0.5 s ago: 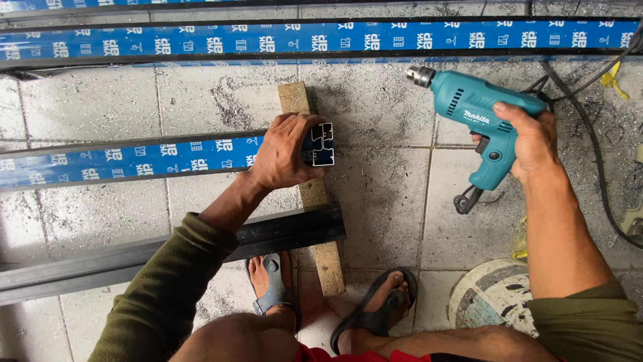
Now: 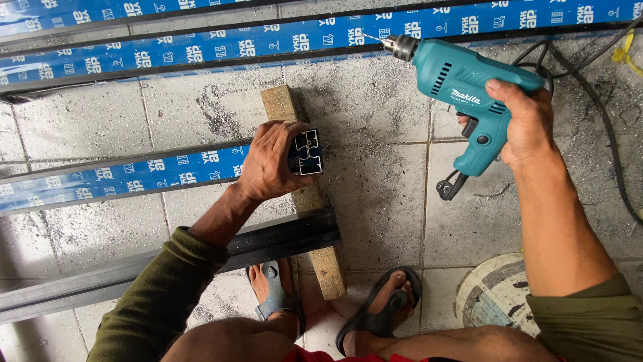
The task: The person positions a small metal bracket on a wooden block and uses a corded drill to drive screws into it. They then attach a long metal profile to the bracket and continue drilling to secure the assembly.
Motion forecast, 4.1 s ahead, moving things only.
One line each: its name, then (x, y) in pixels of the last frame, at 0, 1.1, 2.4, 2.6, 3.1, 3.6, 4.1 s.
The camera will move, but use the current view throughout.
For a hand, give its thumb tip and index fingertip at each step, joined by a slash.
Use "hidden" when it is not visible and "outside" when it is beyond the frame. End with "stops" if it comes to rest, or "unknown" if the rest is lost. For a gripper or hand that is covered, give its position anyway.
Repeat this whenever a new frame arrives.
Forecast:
teal Makita corded drill: (470, 90) (457, 87) (498, 68) (459, 90) (339, 130) (321, 144) (315, 147)
left hand: (322, 177)/(308, 134) (324, 177)/(311, 135) (322, 178)/(309, 138) (319, 177)/(310, 139) (322, 179)/(308, 139) (315, 178)/(306, 141) (317, 173)/(299, 150)
right hand: (490, 90)/(486, 86) (479, 87)/(473, 84) (500, 86)/(515, 35) (446, 140)/(463, 57) (348, 170)/(394, 145) (328, 183)/(336, 114) (323, 178)/(337, 130)

